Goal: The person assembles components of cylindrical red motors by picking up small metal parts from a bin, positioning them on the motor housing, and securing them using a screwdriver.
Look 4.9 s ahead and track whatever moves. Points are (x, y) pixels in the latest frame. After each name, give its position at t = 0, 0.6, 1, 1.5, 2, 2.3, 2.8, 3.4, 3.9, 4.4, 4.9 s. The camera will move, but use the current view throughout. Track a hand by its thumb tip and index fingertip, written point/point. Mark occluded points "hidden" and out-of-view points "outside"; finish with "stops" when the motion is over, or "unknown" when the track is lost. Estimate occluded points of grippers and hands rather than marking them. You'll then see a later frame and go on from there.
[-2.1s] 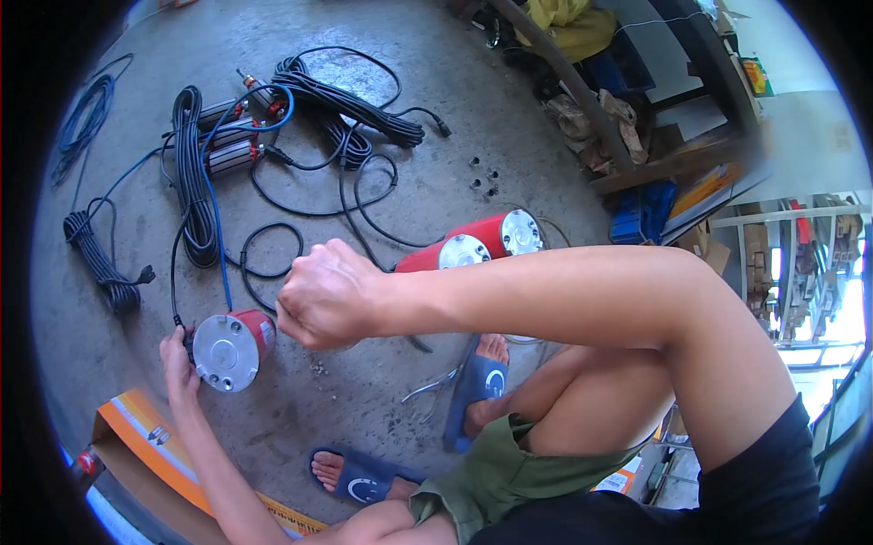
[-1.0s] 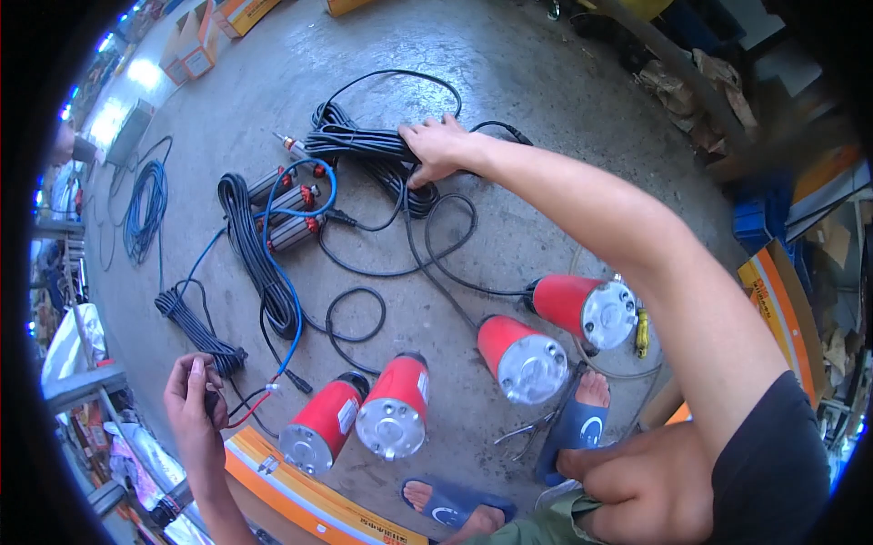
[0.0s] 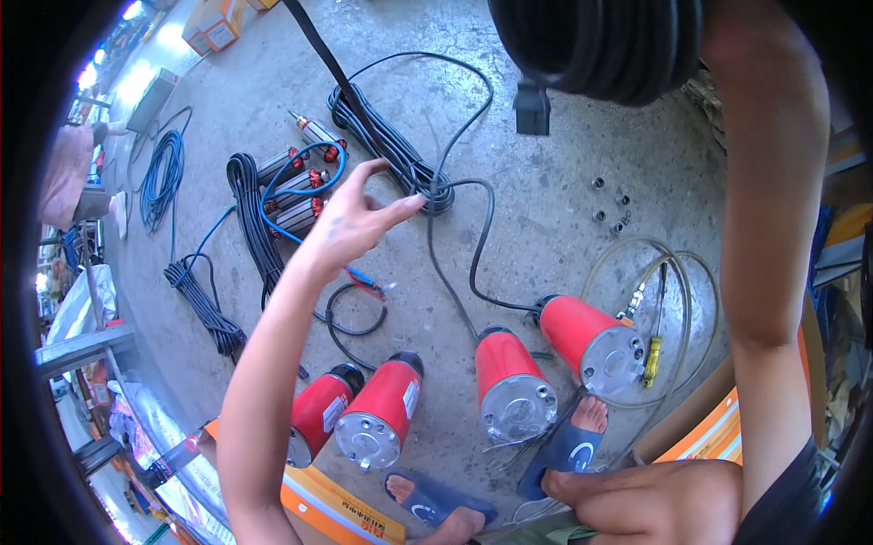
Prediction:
bundled black power cable: (600, 41) (529, 25) (480, 106) (468, 120) stops
blue test lead with black connector: (357, 282) (357, 282) (342, 261) (222, 516) (344, 538) (487, 519) (586, 387) (602, 343) (484, 408) (493, 446) (322, 436)
black power plug on cord: (351, 205) (351, 205) (366, 231) (362, 257) (377, 268) (377, 274) (383, 276) (385, 275) (384, 268) (377, 264) (385, 245)
left hand: (410, 196)/(391, 173) (348, 233)/(353, 223) (373, 239)/(360, 232) (371, 265)/(360, 280) (373, 268)/(393, 289) (370, 273)/(391, 287) (376, 268)/(388, 277) (377, 268)/(391, 275) (384, 278)/(393, 269) (386, 266)/(388, 269) (397, 239)/(378, 270)
right hand: outside outside (467, 109)/(486, 113) (457, 419)/(470, 370) (445, 403)/(480, 375) (442, 407)/(473, 378) (445, 410)/(461, 385) (454, 410)/(459, 386) (461, 391)/(477, 380) (462, 384)/(485, 380) (465, 382)/(500, 389)

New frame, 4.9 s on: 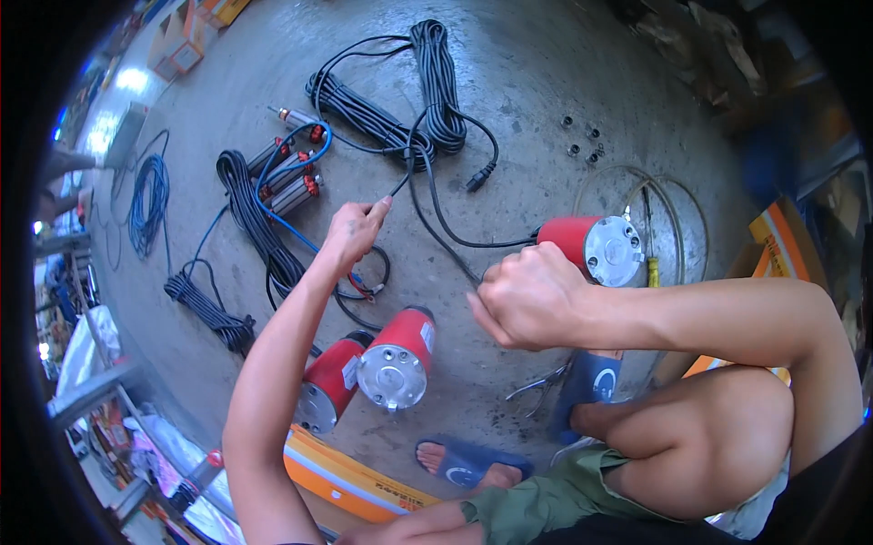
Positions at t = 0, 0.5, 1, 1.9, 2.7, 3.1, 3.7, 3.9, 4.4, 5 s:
blue test lead with black connector: (359, 245) (357, 243) (347, 248) (445, 198) (437, 206) (439, 205) (432, 202) (433, 205) stops
black power plug on cord: (381, 204) (373, 206) (368, 217) hidden hidden (366, 223) stops
left hand: (390, 198)/(376, 232) (386, 206)/(368, 220) (372, 220)/(365, 224) (480, 181)/(469, 188) (469, 196)/(456, 206) (470, 194)/(457, 196) (464, 177)/(437, 199) (465, 179)/(445, 213) (466, 191)/(459, 205) (467, 181)/(455, 198)
right hand: (478, 304)/(513, 308) (484, 296)/(520, 303) (473, 300)/(507, 305) (458, 317)/(488, 292) (552, 231)/(559, 235) (551, 230)/(569, 245) (555, 226)/(575, 243) stops

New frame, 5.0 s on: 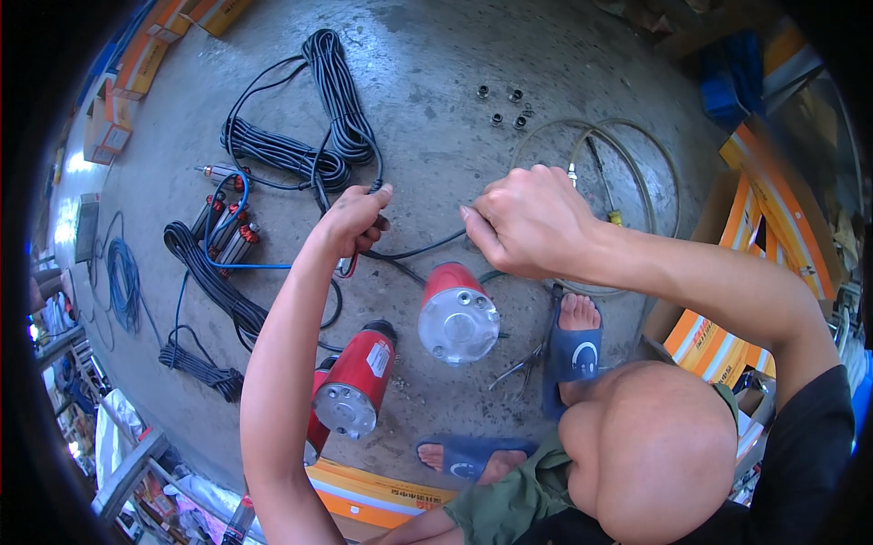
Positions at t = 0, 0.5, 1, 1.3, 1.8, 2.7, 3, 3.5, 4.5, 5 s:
blue test lead with black connector: (366, 222) (352, 208) (358, 204) (355, 201) (368, 199) (234, 228) (175, 236) (249, 252) hidden hidden
left hand: (390, 185)/(382, 205) (380, 161)/(370, 197) (379, 170)/(366, 189) (376, 164)/(365, 186) (376, 196)/(371, 197) (250, 184)/(248, 183) (167, 213)/(178, 211) outside outside (780, 504)/(778, 502)
right hand: (470, 219)/(502, 225) (467, 223)/(501, 231) (464, 230)/(501, 232) (471, 224)/(507, 229) (475, 209)/(507, 216) (472, 205)/(502, 212) (478, 221)/(502, 225) (529, 217)/(536, 153) outside outside

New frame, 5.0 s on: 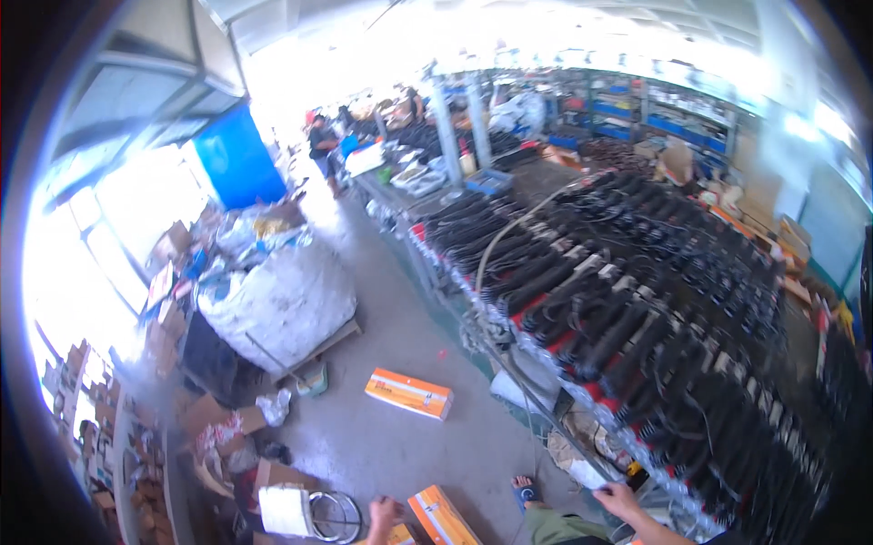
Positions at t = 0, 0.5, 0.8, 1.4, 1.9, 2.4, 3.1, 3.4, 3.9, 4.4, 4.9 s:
handful of small dark washers: hidden hidden hidden hidden hidden hidden hidden (360, 144) (346, 133) stops
left hand: (396, 499)/(399, 501) (424, 531)/(426, 534) (351, 370)/(352, 372) (309, 246)/(310, 249) (314, 229)/(314, 232) (321, 205)/(320, 208) (314, 191)/(314, 192) (335, 146)/(337, 147) (348, 134)/(351, 130) stops
right hand: (596, 494)/(603, 494) (423, 353)/(426, 353) (396, 278)/(402, 278) (355, 209)/(359, 210) (344, 183)/(347, 184) (337, 163)/(340, 164) (359, 146)/(360, 146) (359, 144)/(360, 144) (345, 134)/(346, 134) stops

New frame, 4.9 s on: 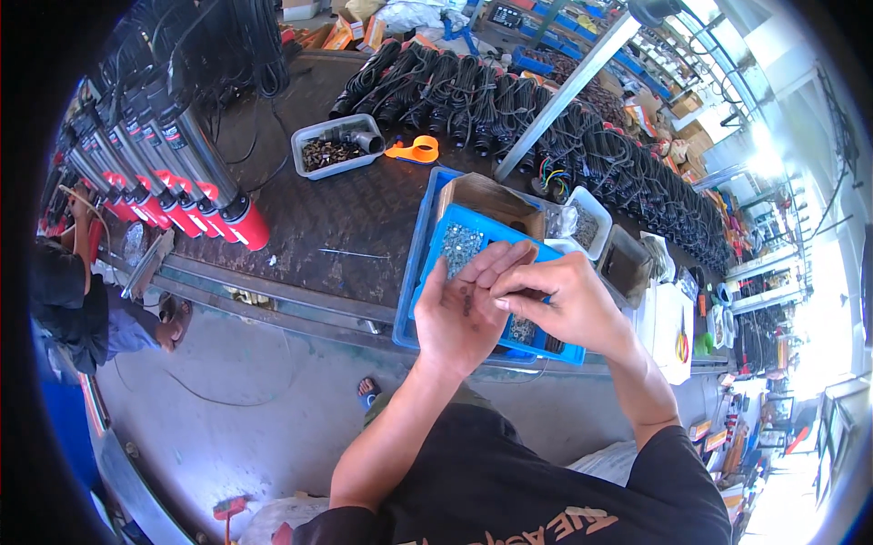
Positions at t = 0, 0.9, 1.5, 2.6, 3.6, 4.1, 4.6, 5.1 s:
handful of small dark washers: (467, 300) (443, 331) (488, 357) (410, 354) (561, 414) (636, 426) (700, 436) (733, 415)
left hand: (439, 258)/(504, 240) (421, 276)/(489, 265) (471, 304)/(541, 309) (379, 304)/(450, 287) (574, 386)/(584, 386) (641, 415)/(645, 422) (702, 435)/(704, 435) (734, 415)/(734, 418)
right hand: (507, 307)/(499, 292) (508, 339)/(508, 328) (525, 378)/(526, 365) (486, 283)/(485, 278) (638, 411)/(639, 405) (698, 440)/(699, 438) (712, 452)/(711, 453) (742, 430)/(743, 430)

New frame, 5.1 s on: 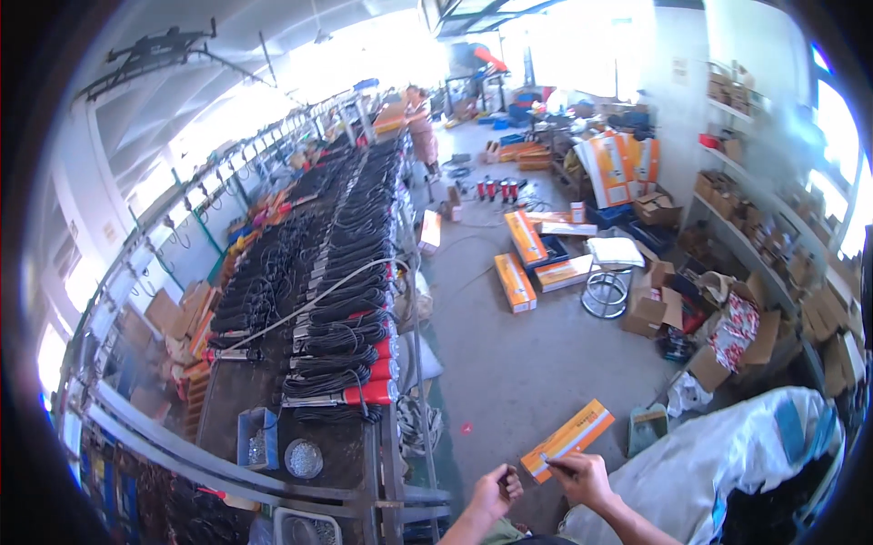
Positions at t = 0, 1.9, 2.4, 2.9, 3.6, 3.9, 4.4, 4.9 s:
handful of small dark washers: (505, 484) hidden (458, 122) (474, 173) (476, 185) (475, 184) (476, 184) (482, 188)

